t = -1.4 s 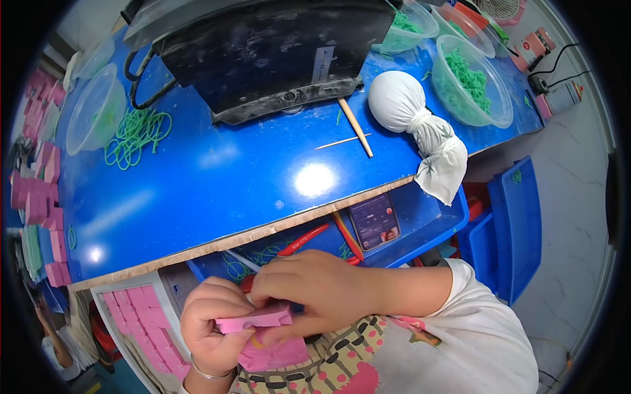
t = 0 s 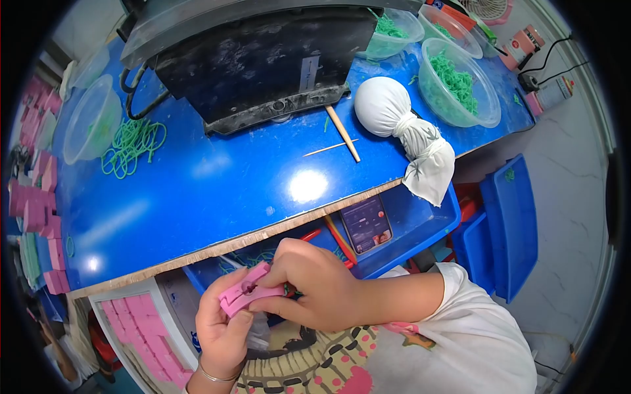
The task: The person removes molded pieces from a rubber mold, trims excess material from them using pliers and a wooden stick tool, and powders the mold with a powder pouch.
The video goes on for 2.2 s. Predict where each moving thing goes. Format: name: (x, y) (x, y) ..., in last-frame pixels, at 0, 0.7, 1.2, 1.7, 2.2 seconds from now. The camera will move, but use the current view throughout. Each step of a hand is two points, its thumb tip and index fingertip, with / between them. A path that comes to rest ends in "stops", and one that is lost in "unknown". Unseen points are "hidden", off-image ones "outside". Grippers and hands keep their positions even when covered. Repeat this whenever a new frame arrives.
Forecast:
pink rubber mold: (248, 290) (254, 314) (123, 242) (134, 258) (196, 224)
pink rubber mold: hidden outside outside outside (246, 196)
flat metal plate: hidden outside outside (292, 84) (268, 302)
left hand: (246, 311)/(233, 267) (257, 336)/(246, 293) (161, 272)/(111, 227) (167, 289)/(110, 232) (237, 264)/(160, 174)
right hand: (262, 312)/(263, 285) (271, 324)/(253, 291) (386, 135)/(315, 109) (475, 152)/(338, 125) (338, 354)/(273, 303)

